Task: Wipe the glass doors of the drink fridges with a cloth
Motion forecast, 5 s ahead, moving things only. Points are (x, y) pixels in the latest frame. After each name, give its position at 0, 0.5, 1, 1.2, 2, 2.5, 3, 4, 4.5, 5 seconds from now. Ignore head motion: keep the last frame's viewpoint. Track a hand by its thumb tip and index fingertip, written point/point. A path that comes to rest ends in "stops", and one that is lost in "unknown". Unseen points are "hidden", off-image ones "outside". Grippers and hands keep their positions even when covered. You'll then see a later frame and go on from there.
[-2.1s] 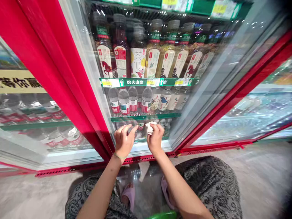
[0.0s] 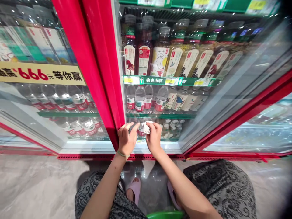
small white cloth: (145, 127) (131, 125) (125, 134) (127, 142) (129, 140) (136, 141) (141, 143) (154, 137) (156, 138) (159, 139)
left hand: (135, 130)/(139, 123) (124, 133)/(127, 125) (119, 134)/(121, 127) (119, 137)/(121, 129) (124, 142)/(127, 136) (129, 141)/(133, 135) (133, 140)/(136, 132) (147, 142)/(148, 133) (147, 140)/(147, 132) (148, 139)/(148, 132)
right hand: (149, 132)/(145, 124) (132, 130)/(129, 126) (126, 141)/(124, 134) (130, 145)/(126, 142) (131, 144)/(128, 142) (139, 143)/(137, 142) (144, 145)/(141, 143) (156, 140)/(153, 138) (158, 140)/(155, 139) unknown

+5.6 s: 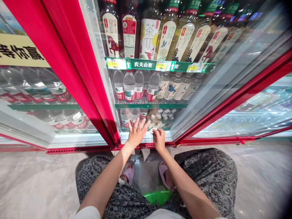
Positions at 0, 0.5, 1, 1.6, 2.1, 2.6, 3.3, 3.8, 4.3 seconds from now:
small white cloth: (154, 130) (163, 127) (164, 126) (167, 119) (187, 123) (198, 123) (176, 132) (132, 135) (121, 119)
left hand: (145, 130)/(150, 123) (153, 127)/(157, 121) (152, 128)/(157, 121) (152, 128)/(157, 121) (152, 128)/(158, 121) (153, 127)/(160, 121) (153, 128)/(158, 121) (129, 133)/(133, 126) (107, 129)/(108, 124)
right hand: (156, 133)/(153, 131) (163, 129)/(161, 126) (164, 129)/(163, 126) (165, 125)/(165, 120) (181, 126)/(185, 122) (192, 126)/(196, 122) (174, 133)/(176, 131) (131, 137)/(129, 134) (121, 123)/(118, 120)

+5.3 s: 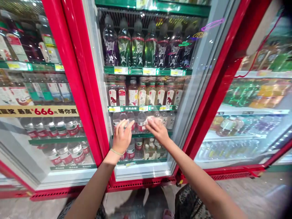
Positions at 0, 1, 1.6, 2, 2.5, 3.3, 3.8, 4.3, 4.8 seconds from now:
small white cloth: (150, 120) (188, 112) (187, 120) (180, 141) (176, 143) (178, 152) (164, 155) (130, 160) (120, 160)
left hand: (129, 129)/(134, 121) (151, 123)/(151, 109) (152, 123)/(150, 109) (150, 137)/(150, 126) (147, 154)/(146, 146) (159, 160)/(163, 152) (151, 161)/(157, 154) (125, 162)/(128, 155) (110, 169)/(113, 160)
right hand: (151, 130)/(145, 127) (187, 120)/(183, 113) (183, 128)/(181, 119) (174, 147)/(177, 139) (170, 150)/(170, 142) (178, 154)/(176, 151) (166, 157)/(163, 153) (132, 165)/(127, 161) (124, 167)/(117, 164)

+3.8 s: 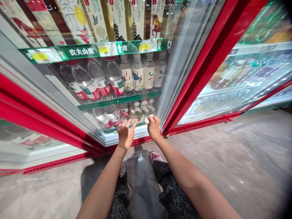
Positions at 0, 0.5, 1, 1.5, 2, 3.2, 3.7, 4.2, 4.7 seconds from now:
small white cloth: (149, 119) (107, 131) (92, 133) (138, 124) (164, 119) (90, 142) (130, 130) (162, 122) (133, 131)
left hand: (132, 128)/(137, 121) (96, 136)/(96, 128) (75, 147)/(76, 138) (106, 139)/(111, 131) (119, 135)/(125, 128) (71, 149)/(73, 140) (100, 142)/(106, 134) (121, 136)/(127, 130) (95, 142)/(100, 135)
right hand: (150, 121)/(147, 117) (109, 136)/(103, 133) (100, 139)/(89, 139) (141, 129)/(135, 128) (166, 121)/(163, 119) (92, 145)/(89, 143) (130, 133)/(127, 133) (160, 125)/(159, 122) (131, 135)/(130, 132)

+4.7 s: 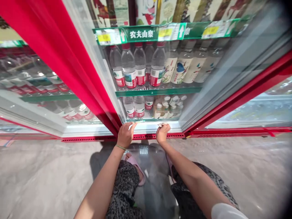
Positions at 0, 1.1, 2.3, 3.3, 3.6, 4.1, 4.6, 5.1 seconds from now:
small white cloth: (162, 125) (152, 126) (188, 117) (151, 121) (150, 113) (130, 123) (129, 120) (182, 110)
left hand: (131, 129)/(136, 123) (130, 130)/(136, 125) (159, 127)/(166, 122) (136, 128)/(141, 121) (129, 127)/(133, 121) (117, 128)/(119, 121) (114, 127)/(117, 120) (135, 123)/(140, 116)
right hand: (159, 128)/(158, 125) (153, 129)/(150, 127) (185, 122)/(185, 119) (151, 122)/(149, 121) (146, 120)/(144, 118) (129, 127)/(126, 125) (129, 126)/(127, 125) (179, 114)/(177, 112)

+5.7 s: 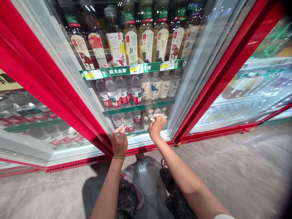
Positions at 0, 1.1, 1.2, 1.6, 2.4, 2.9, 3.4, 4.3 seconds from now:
small white cloth: (157, 117) (183, 91) (198, 83) (198, 82) hidden hidden hidden hidden
left hand: (123, 134)/(126, 127) (135, 133)/(143, 112) (131, 136)/(139, 113) (146, 106)/(154, 90) unknown
right hand: (152, 121)/(151, 119) (193, 96)/(185, 94) (199, 93)/(190, 89) (199, 89)/(195, 86) unknown

